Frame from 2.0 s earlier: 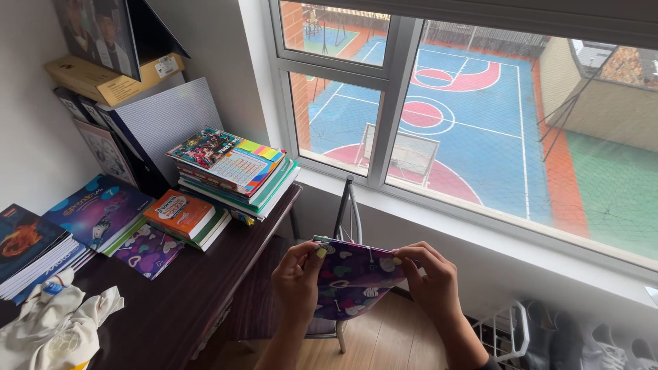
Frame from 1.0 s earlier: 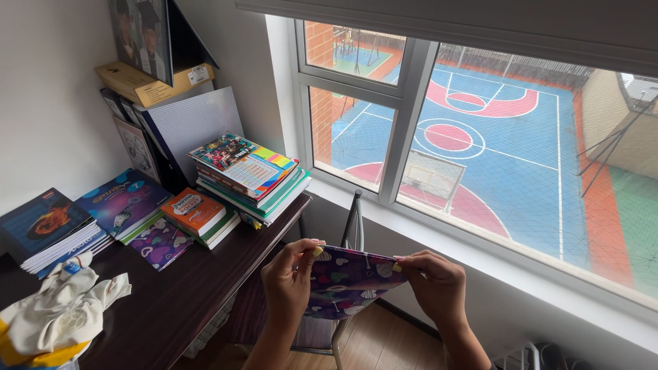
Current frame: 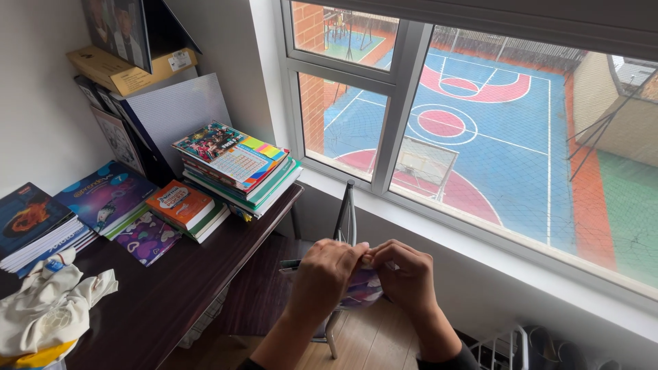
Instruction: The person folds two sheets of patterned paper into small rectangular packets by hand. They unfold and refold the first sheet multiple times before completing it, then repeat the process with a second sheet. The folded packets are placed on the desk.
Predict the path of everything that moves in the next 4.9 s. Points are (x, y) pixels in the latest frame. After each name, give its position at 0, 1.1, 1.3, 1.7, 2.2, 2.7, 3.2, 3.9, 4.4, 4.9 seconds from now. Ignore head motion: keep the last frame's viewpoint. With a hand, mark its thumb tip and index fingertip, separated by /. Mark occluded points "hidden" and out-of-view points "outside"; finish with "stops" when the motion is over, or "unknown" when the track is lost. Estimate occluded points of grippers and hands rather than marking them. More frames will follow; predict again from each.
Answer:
purple heart-patterned paper: (355, 283) (360, 299) (319, 265) (308, 278) (334, 272) (351, 312) (349, 275) (339, 280) (336, 253) (344, 262)
left hand: (358, 259)/(365, 243) (372, 265)/(369, 269) (306, 228)/(309, 232) (385, 274)/(386, 280) (332, 251)/(328, 246) (354, 257)/(355, 240) (324, 262)/(318, 264) (314, 265)/(310, 258) (318, 280)/(306, 278) (371, 313)/(364, 280)
right hand: (372, 256)/(373, 269) (371, 269)/(379, 276) (381, 276)/(392, 279) (376, 279)/(357, 273) (391, 269)/(386, 273) (363, 256)/(354, 252) (390, 223)/(382, 230) (382, 257)/(373, 249) (398, 268)/(374, 251) (393, 245)/(376, 238)

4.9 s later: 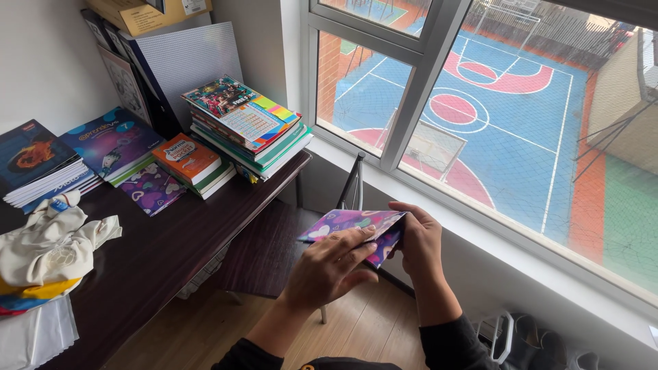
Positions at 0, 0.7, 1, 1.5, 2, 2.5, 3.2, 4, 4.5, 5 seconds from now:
purple heart-patterned paper: (355, 228) (344, 249) (346, 257) (347, 253) (346, 258) (347, 254) (353, 238) (325, 225) (368, 246) (368, 240)
left hand: (378, 279)/(374, 247) (323, 215)/(332, 214) (323, 217)/(330, 209) (313, 217)/(317, 205) (317, 211)/(322, 209) (314, 214)/(320, 213) (344, 238)/(352, 236) (320, 217)/(327, 218) (379, 211)/(366, 211) (355, 217)/(332, 217)
right hand: (404, 218)/(387, 209) (367, 223)/(368, 232) (364, 223)/(372, 226) (369, 223)/(383, 224) (364, 219)/(386, 209) (371, 224)/(383, 214) (356, 244)/(359, 232) (329, 220)/(336, 217) (369, 213)/(375, 215) (393, 226)/(399, 231)

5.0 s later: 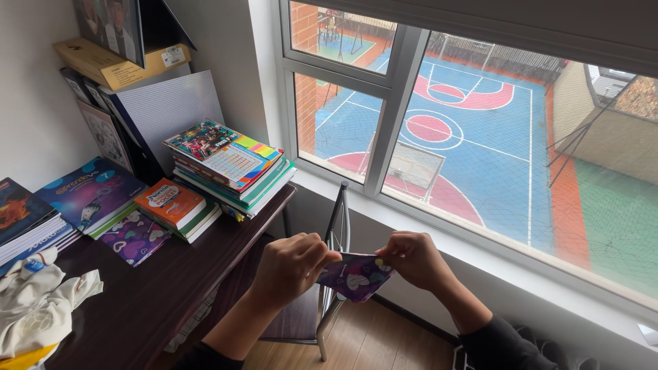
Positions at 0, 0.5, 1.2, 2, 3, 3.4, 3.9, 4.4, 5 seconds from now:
purple heart-patterned paper: (356, 275) (362, 264) (315, 285) (130, 290) (149, 254) (164, 260) (156, 247) stops
left hand: (339, 255)/(318, 258) (372, 249)/(360, 242) (305, 257)/(271, 263) (65, 291)/(109, 300) (98, 271)/(102, 268) (118, 262)/(118, 258) (136, 242)/(126, 234) (145, 246)/(133, 236) (145, 237)/(142, 230)
right hand: (379, 257)/(385, 262) (366, 249)/(364, 245) (325, 254)/(315, 255) (116, 326)/(70, 298) (175, 257)/(180, 254) (184, 268)/(189, 269) (166, 281)/(187, 255) (149, 285)/(151, 267) (145, 276)/(149, 259)

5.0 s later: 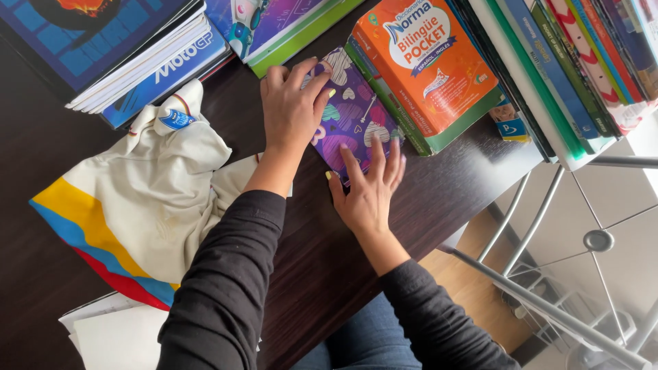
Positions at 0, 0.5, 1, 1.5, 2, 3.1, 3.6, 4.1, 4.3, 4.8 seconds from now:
purple heart-patterned paper: (350, 121) (334, 108) (337, 109) (324, 139) stops
pastel floral paper with white back: (118, 341) (118, 341) (118, 341) (118, 341) (144, 348) outside outside outside outside outside
left hand: (329, 88)/(328, 74) (288, 126)/(287, 111) (305, 135)/(303, 117) (292, 185)/(300, 173) (193, 341)/(114, 353) outside unknown
right hand: (331, 174)/(342, 146) (323, 165)/(347, 125) (327, 170)/(322, 151) (315, 187)/(317, 153) (215, 338)/(174, 308) outside (552, 353)/(540, 349) outside outside outside

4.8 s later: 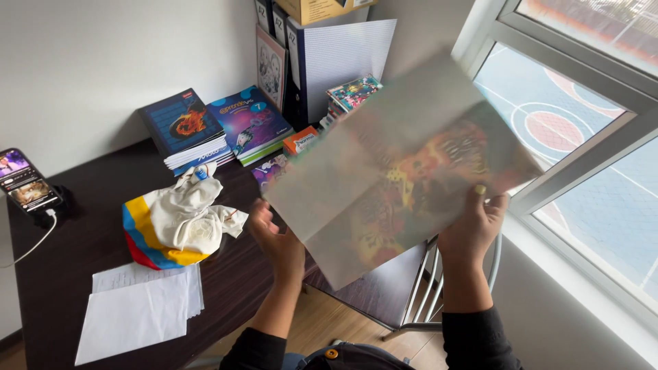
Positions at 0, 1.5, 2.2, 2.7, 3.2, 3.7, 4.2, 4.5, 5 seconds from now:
pastel floral paper with white back: (396, 170) (350, 187) (360, 182) (368, 166) (367, 213) (381, 179) (370, 186) (372, 190) (375, 191)
left hand: (303, 220)/(280, 206) (359, 206)/(354, 213) (376, 206)/(373, 210) (277, 180)/(279, 169) (331, 186)/(309, 130) (315, 149)/(315, 155) (281, 152)/(272, 133) (286, 165)/(279, 148) (294, 176)/(287, 165)
right hand: (480, 180)/(481, 179) (346, 229)/(353, 194) (370, 215)/(360, 206) (483, 175)/(469, 181) (471, 151)/(463, 154) (501, 188)/(459, 193) (467, 197)/(494, 169) (468, 187)/(477, 176) (471, 188)/(491, 177)

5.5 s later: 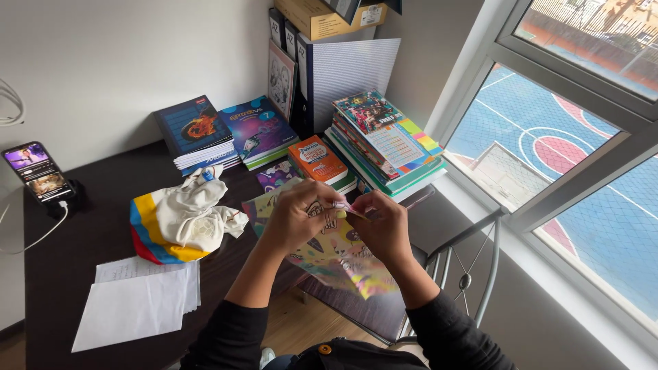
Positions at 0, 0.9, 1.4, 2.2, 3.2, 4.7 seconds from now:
pastel floral paper with white back: (334, 245) (359, 203) (375, 201) (362, 245) (356, 217) (358, 249)
left hand: (345, 210)/(345, 197) (338, 223)/(343, 192) (376, 224)/(369, 217) (367, 207)/(371, 209) (347, 196)/(351, 201) (371, 202)/(366, 200)
right hand: (345, 214)/(351, 208) (388, 225)/(397, 228) (394, 223)/(400, 226) (384, 218)/(387, 221) (431, 225)/(426, 202) (384, 207)/(380, 190)

